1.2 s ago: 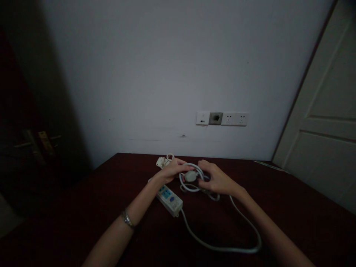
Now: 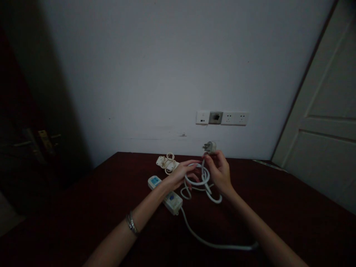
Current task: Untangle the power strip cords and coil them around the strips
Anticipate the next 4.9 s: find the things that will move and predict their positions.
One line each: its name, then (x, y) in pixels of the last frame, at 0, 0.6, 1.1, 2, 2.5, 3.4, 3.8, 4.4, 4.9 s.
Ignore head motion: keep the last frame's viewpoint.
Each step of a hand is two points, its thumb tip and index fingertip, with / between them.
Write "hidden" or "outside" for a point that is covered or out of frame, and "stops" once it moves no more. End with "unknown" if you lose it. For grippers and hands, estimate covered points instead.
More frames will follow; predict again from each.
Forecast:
white power strip with blue sockets and long cord: (169, 198) (164, 192) (166, 194) (170, 198) (166, 193) (166, 193) (165, 192) (169, 197) (170, 199)
left hand: (198, 166)/(202, 162) (210, 175)/(214, 170) (215, 197)/(217, 192) (205, 181)/(209, 189) (215, 195)/(201, 187) (208, 171)/(208, 168) (229, 217)/(213, 159) (200, 172)/(198, 166) (195, 167)/(192, 167)
right hand: (207, 157)/(207, 155) (212, 153)/(215, 154) (197, 160)/(199, 159) (226, 146)/(226, 149) (222, 147)/(224, 149) (207, 158)/(215, 147) (214, 158)/(220, 147) (213, 155)/(211, 143) (205, 171)/(203, 149)

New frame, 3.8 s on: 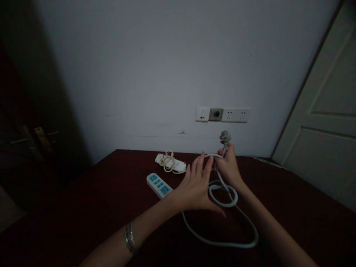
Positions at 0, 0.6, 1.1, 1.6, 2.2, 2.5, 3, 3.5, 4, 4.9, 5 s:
white power strip with blue sockets and long cord: (163, 190) (167, 195) (168, 197) (167, 194) (164, 198) (164, 199) (164, 199) (161, 193) (162, 193) (165, 200) (165, 200)
left hand: (227, 216)/(212, 157) (199, 169)/(196, 164) (194, 165)/(190, 165) (191, 156)/(192, 157) (186, 156)/(188, 156) (187, 156)/(189, 157) (188, 173)/(189, 178) (199, 201)/(193, 208) (199, 216)/(195, 222) (177, 181)/(179, 184) (178, 181)/(181, 183)
right hand: (213, 156)/(220, 145) (211, 153)/(210, 141) (203, 169)/(202, 147) (201, 161)/(205, 147) (205, 156)/(207, 149) (196, 160)/(197, 152) (209, 139)/(213, 135) (219, 142)/(225, 138) (220, 140)/(219, 141) (241, 130)/(237, 126) (233, 134)/(227, 130)

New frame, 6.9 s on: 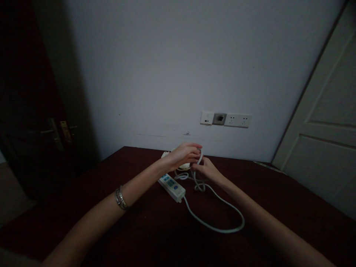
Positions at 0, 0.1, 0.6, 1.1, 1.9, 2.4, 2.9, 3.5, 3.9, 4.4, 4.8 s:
left hand: (200, 154)/(203, 149) (200, 155)/(204, 152) (191, 157)/(193, 153) (188, 158)/(188, 162) (196, 156)/(197, 155) (184, 168)/(194, 167) (179, 167)/(191, 166) (193, 163)/(192, 158) (207, 167)/(204, 175) (207, 202)/(201, 215) (205, 223)/(198, 239)
right hand: (192, 167)/(190, 165) (193, 162)/(190, 161) (205, 155)/(203, 149) (212, 156)/(208, 155) (209, 154)/(207, 153) (207, 157)/(206, 149) (206, 162)/(205, 161) (213, 134)/(212, 134) (220, 134)/(221, 133) unknown

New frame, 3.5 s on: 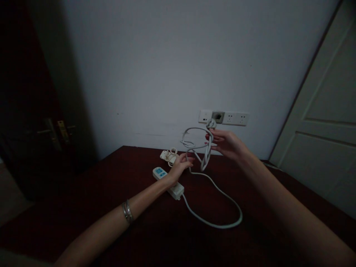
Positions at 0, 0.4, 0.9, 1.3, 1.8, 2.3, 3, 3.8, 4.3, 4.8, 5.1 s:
white power strip with blue sockets and long cord: (170, 185) (168, 180) (167, 181) (168, 182) (173, 187) (169, 181) (170, 183) (166, 175) (165, 179) stops
left hand: (191, 160)/(190, 156) (205, 163)/(201, 171) (204, 198)/(199, 210) (202, 217)/(195, 233) (180, 168)/(181, 174) (195, 187)/(196, 190) (206, 226)/(205, 221) (191, 167)/(192, 166) (195, 177)/(195, 168) (198, 172)/(198, 177) (202, 170)/(203, 176)
right hand: (210, 131)/(209, 132) (217, 131)/(219, 130) unknown

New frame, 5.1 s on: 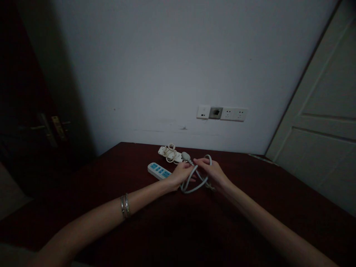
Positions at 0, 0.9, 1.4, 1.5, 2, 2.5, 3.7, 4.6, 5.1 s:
left hand: (199, 165)/(199, 171) (186, 122)/(189, 124) (197, 128)/(199, 132) (195, 129)/(195, 132) (191, 137)/(201, 145) (195, 147)/(204, 148) (207, 189)/(206, 168) (211, 177)/(210, 177) (202, 169)/(199, 178)
right hand: (194, 161)/(196, 164) (203, 168)/(211, 153) (191, 141)/(189, 143) (190, 141)/(191, 144) (204, 116)/(204, 120) (210, 114)/(209, 116) (252, 115)/(260, 111) (243, 89)/(245, 86) unknown

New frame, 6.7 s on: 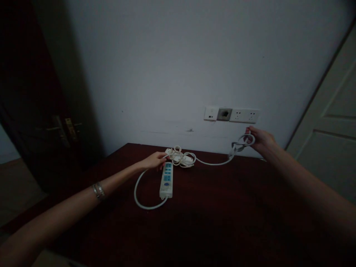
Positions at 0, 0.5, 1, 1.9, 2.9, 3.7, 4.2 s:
white power strip with blue sockets and long cord: (167, 179) (167, 182) (167, 180) (172, 181) (195, 149) (204, 159) (186, 148)
left hand: (168, 161)/(170, 162) (171, 175)/(176, 175) (157, 170)/(173, 165) (164, 187)/(177, 182) (205, 144)/(198, 144) (213, 144)/(210, 140) (196, 134)/(193, 134)

